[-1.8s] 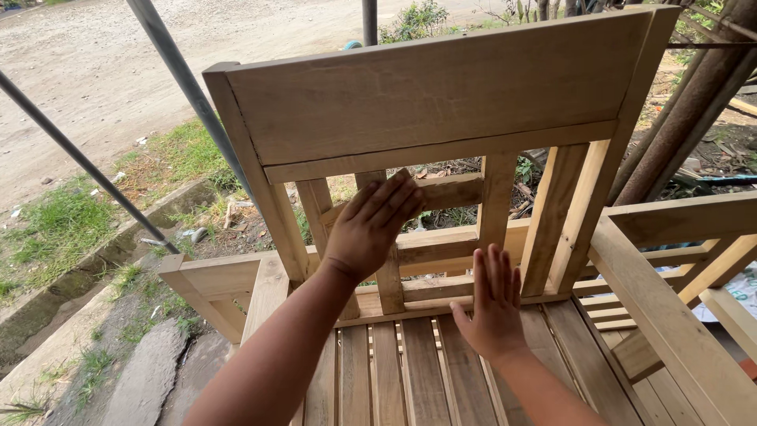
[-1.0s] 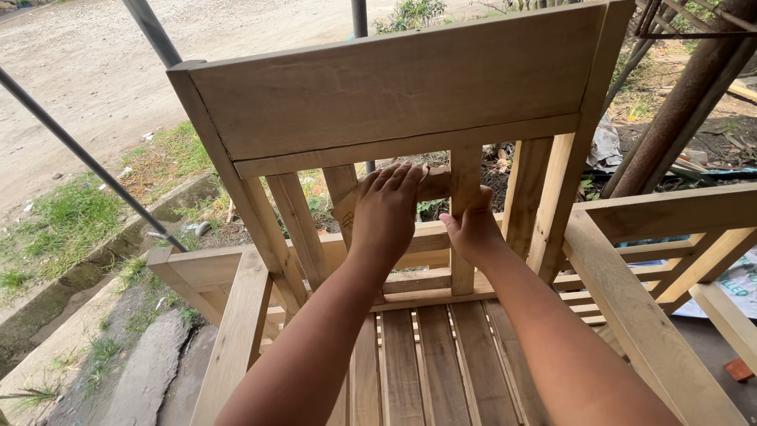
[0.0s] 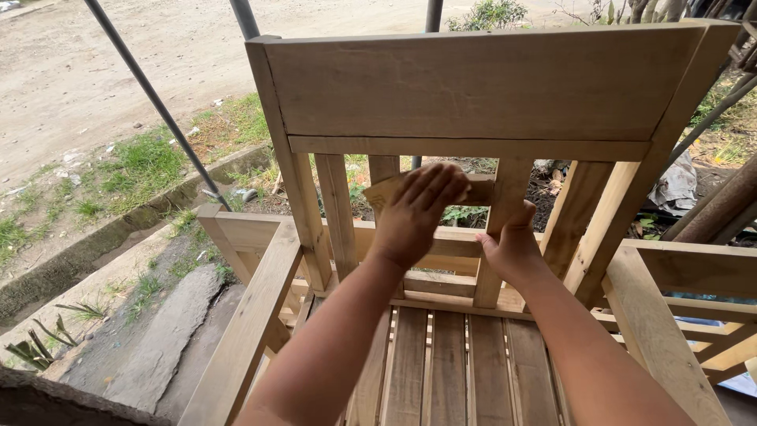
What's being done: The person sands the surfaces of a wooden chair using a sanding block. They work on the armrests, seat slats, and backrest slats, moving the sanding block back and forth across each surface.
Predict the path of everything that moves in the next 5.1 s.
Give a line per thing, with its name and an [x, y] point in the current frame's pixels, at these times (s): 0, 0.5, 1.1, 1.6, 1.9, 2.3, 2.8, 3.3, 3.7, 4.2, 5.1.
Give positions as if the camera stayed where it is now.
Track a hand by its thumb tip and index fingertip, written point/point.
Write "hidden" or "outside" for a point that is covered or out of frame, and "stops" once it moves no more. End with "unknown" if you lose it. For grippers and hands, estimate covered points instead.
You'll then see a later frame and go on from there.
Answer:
folded sheet of sandpaper: [412, 189] [385, 188] [376, 188] [368, 194] [372, 205] [372, 227] [367, 223] [378, 221] [406, 219] [397, 221] [406, 218]
left hand: [432, 204]/[463, 177] [411, 210]/[436, 193] [407, 217]/[430, 207] [397, 216]/[422, 204] [403, 229]/[425, 222] [401, 240]/[420, 220] [393, 245]/[411, 229] [378, 230]/[410, 222] [401, 244]/[419, 220] [384, 247]/[414, 225] [388, 240]/[413, 218]

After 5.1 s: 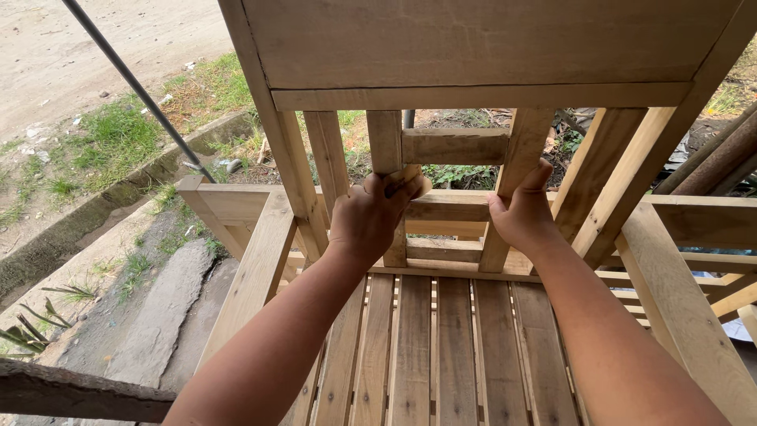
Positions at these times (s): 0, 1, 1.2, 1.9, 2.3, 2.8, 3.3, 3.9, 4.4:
folded sheet of sandpaper: [405, 181] [408, 184] [404, 191] [355, 214] [401, 190] [396, 183] [401, 179] [398, 179] [386, 185]
left hand: [387, 205]/[412, 180] [384, 206]/[419, 177] [378, 223]/[413, 190] [340, 244]/[373, 218] [381, 217]/[416, 190] [373, 204]/[409, 189] [373, 201]/[410, 182] [366, 196]/[398, 176] [360, 203]/[396, 177]

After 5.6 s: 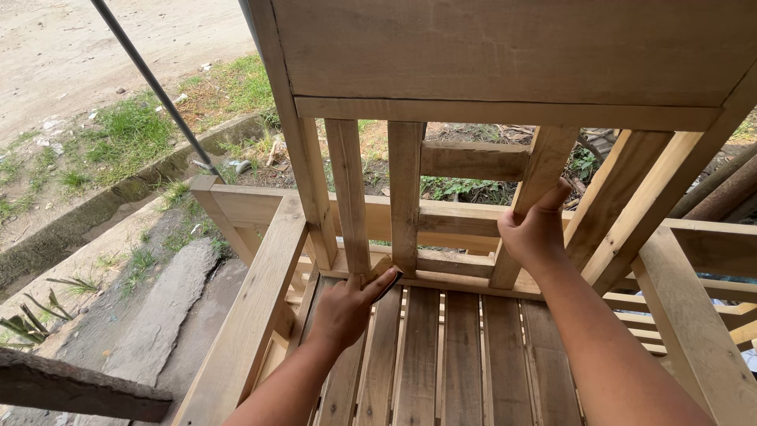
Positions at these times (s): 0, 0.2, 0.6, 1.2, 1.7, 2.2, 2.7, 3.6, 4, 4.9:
folded sheet of sandpaper: [381, 275] [418, 193] [387, 300] [437, 320] [450, 296] [411, 251] [421, 252] [429, 246] [428, 249] [438, 250]
left hand: [368, 289]/[404, 262] [397, 240]/[422, 211] [383, 323]/[387, 301] [430, 324]/[427, 337] [328, 272]/[306, 213] [325, 282]/[311, 229] [329, 279]/[312, 228] [324, 282]/[311, 253] stops
right hand: [510, 210]/[547, 177] [512, 208]/[548, 175] [505, 208]/[540, 182] [451, 336]/[430, 332] [441, 308]/[455, 288] [399, 259]/[434, 238] [414, 252]/[449, 229] [413, 259]/[421, 236] [413, 261]/[429, 229] [428, 274]/[444, 242]

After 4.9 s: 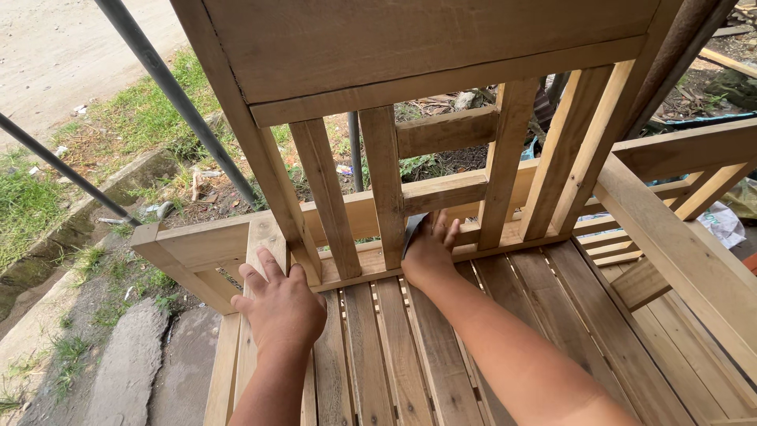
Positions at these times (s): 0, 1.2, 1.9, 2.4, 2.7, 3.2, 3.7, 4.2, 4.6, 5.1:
folded sheet of sandpaper: [413, 232] [409, 246] [403, 250] [402, 237] [407, 232] [417, 234] [419, 228] [416, 236] [412, 233] [407, 238]
right hand: [411, 258]/[417, 223] [402, 258]/[418, 219] [401, 276]/[415, 236] [375, 248]/[408, 222] [385, 229]/[392, 218] [407, 234]/[409, 224] [404, 236]/[410, 248] [406, 239]/[406, 241] [405, 243]/[405, 247] [391, 253]/[402, 220]

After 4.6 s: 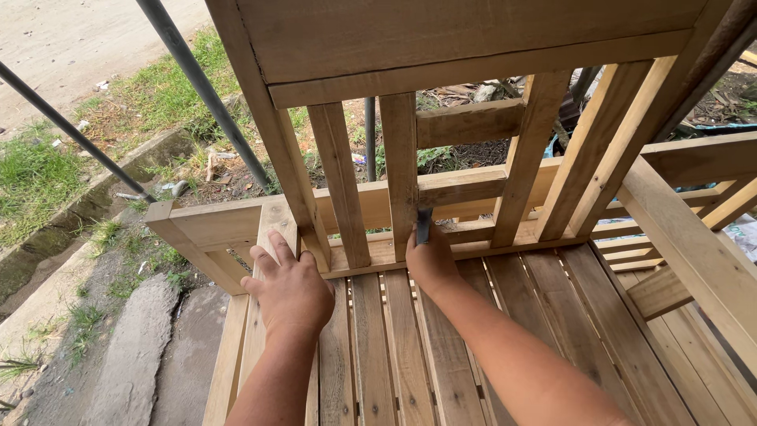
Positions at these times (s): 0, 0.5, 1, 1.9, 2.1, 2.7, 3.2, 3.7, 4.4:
folded sheet of sandpaper: [423, 226] [418, 231] [415, 225] [438, 231] [377, 264] [475, 245] [421, 257] [373, 351] [438, 269]
left hand: [317, 282]/[304, 263] [312, 279]/[304, 263] [317, 283]/[306, 262] [328, 283]/[308, 258] [327, 284]/[308, 257] [325, 282]/[308, 260] [323, 281]/[307, 257] [414, 362]/[421, 281] [415, 276]/[435, 247]
right hand: [415, 237]/[415, 241] [401, 245]/[414, 212] [402, 248]/[408, 219] [398, 238]/[436, 216] [350, 297]/[362, 262] [439, 255]/[469, 237] [395, 270]/[420, 249] [404, 341]/[404, 335] [439, 288]/[455, 242]

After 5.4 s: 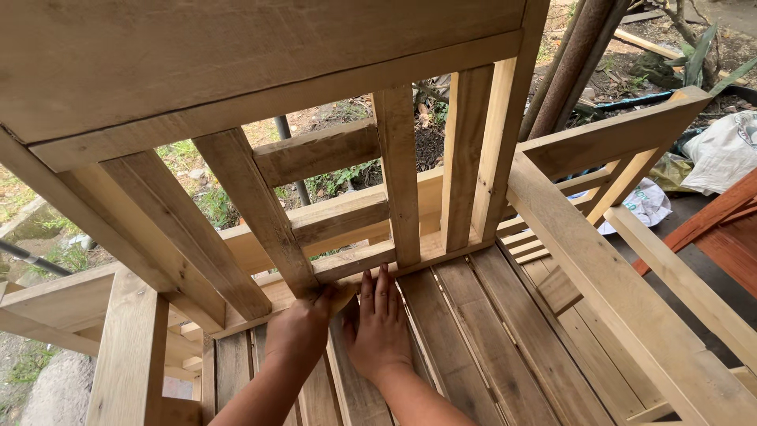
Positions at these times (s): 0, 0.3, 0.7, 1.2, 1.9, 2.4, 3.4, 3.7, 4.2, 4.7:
folded sheet of sandpaper: [342, 295] [341, 302] [331, 295] [326, 294] [322, 298] [313, 336] [296, 253] [321, 290] [314, 276] [309, 265]
left hand: [321, 311]/[331, 287] [319, 313]/[334, 285] [320, 305]/[318, 301] [320, 303]/[331, 287] [310, 307]/[331, 287] [296, 341]/[293, 336] [274, 284]/[302, 259] [310, 304]/[315, 294] [299, 292]/[323, 273] [290, 287]/[310, 268]

